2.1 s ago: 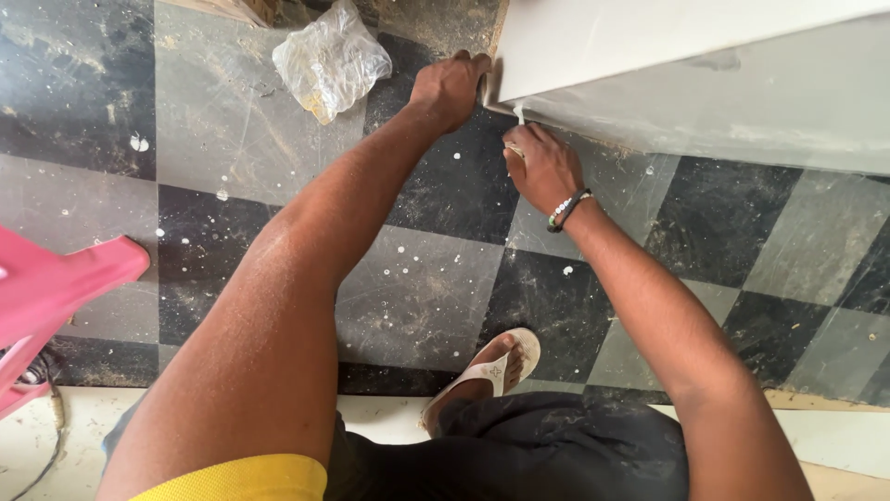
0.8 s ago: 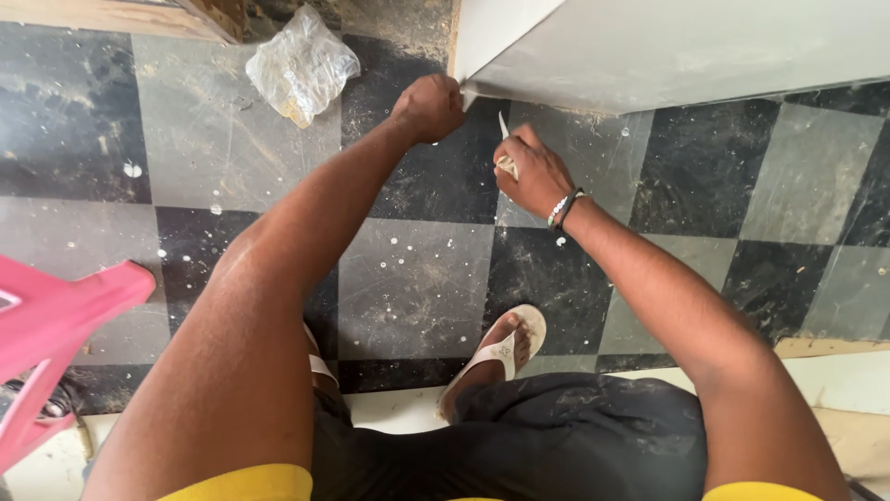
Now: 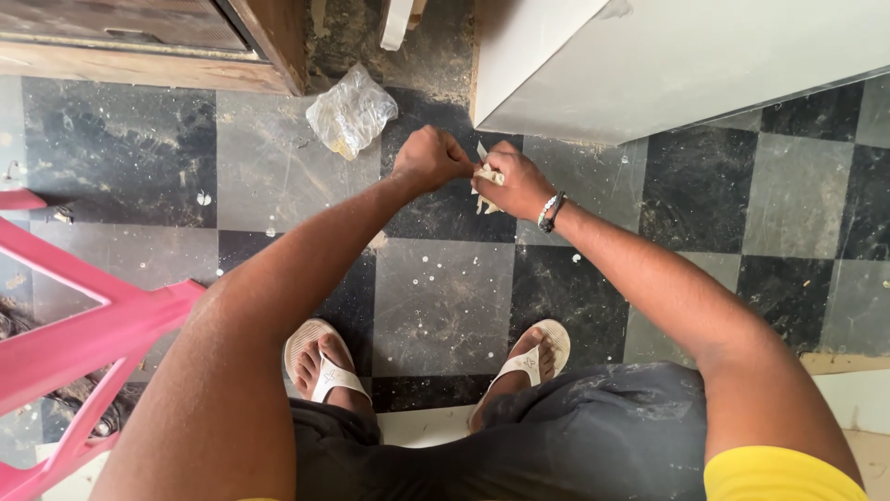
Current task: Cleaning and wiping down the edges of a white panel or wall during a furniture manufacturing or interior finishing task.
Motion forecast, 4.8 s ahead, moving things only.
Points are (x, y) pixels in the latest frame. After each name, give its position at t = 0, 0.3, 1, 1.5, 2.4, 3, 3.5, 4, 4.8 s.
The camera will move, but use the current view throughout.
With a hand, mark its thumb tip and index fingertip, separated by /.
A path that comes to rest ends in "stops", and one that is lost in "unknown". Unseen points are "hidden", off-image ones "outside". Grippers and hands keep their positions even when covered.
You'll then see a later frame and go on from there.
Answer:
crumpled wad of masking tape: (488, 180) (490, 182) (477, 208) (478, 212) (482, 212) (504, 160) (490, 152) (485, 149) (440, 134)
left hand: (471, 171)/(463, 166) (486, 116)/(473, 94) (515, 62)/(486, 25) (517, 62)/(491, 9) (497, 25)/(491, 33) (495, 109)/(491, 109) (487, 109)/(464, 127) (461, 106)/(442, 121) (416, 140)/(419, 132)
right hand: (474, 184)/(484, 176) (487, 189)/(486, 178) (478, 216)/(472, 203) (481, 219)/(474, 208) (484, 221)/(479, 207) (495, 169)/(484, 152) (491, 159)/(481, 130) (473, 150)/(476, 86) (442, 143)/(434, 122)

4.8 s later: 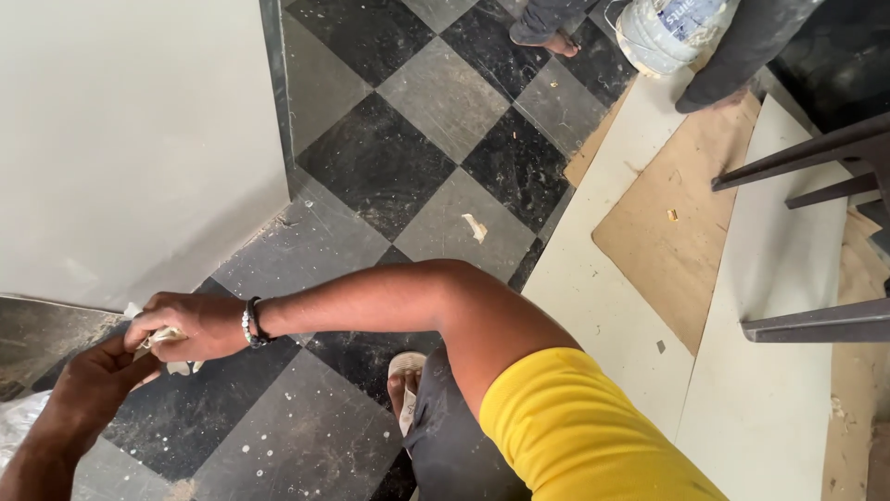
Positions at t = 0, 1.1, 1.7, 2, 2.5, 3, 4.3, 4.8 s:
crumpled wad of masking tape: (164, 338) (161, 327) (136, 326) (141, 317) (146, 315) (141, 315) (170, 304) outside
left hand: (157, 359)/(162, 347) (163, 342)/(168, 333) (99, 345)/(113, 342) (103, 333)/(111, 339) (48, 316)/(63, 336) (85, 275)/(159, 270) (169, 277)/(190, 270) (20, 373)/(126, 389)
right hand: (159, 351)/(134, 348) (152, 342)/(157, 327) (128, 342)/(114, 330) (129, 334)/(119, 323) (135, 319)/(143, 321) (132, 311)/(128, 294) (158, 326)/(113, 260) (102, 454)/(69, 382)

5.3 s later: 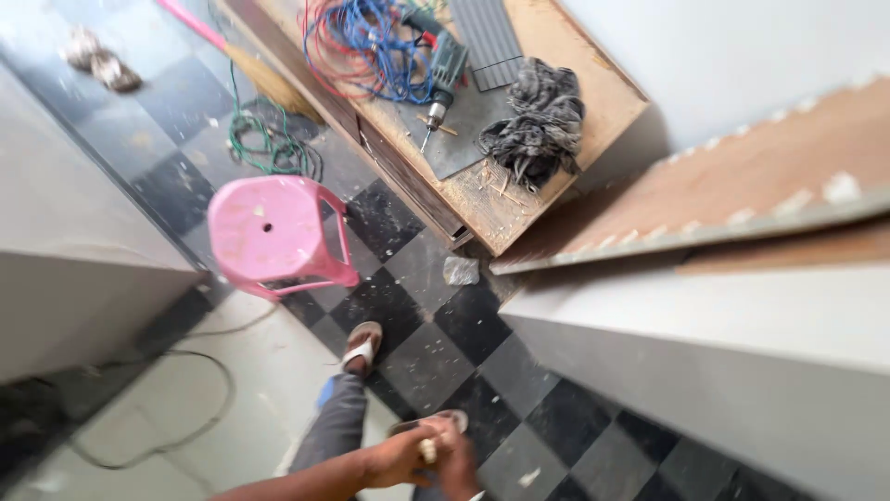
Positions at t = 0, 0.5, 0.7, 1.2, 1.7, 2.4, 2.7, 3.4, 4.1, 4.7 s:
crumpled wad of masking tape: (428, 449) (422, 380) (392, 380) (434, 377) (521, 360) (335, 69) (232, 11) outside outside outside
left hand: (433, 424)/(449, 440) (439, 387)/(445, 395) (409, 375)/(417, 398) (448, 369)/(454, 402) (543, 387)/(545, 380) (331, 18)/(343, 91) (230, 20)/(262, 34) outside outside outside
right hand: (436, 428)/(428, 419) (442, 372)/(417, 368) (397, 391)/(381, 368) (449, 416)/(436, 360) (655, 409)/(672, 372) (493, 107)/(492, 102) (220, 8)/outside outside outside outside

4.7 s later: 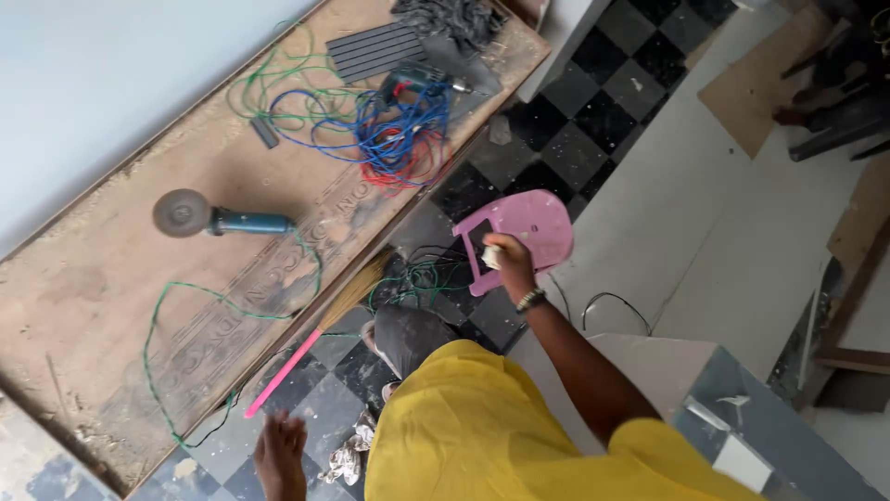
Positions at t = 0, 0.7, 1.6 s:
crumpled wad of masking tape: (492, 256) (581, 160) hidden
left hand: (271, 418)/(288, 412) (394, 231)/(399, 239) (391, 67)/(395, 77)
right hand: (494, 244)/(486, 237) (580, 147)/(583, 144) outside

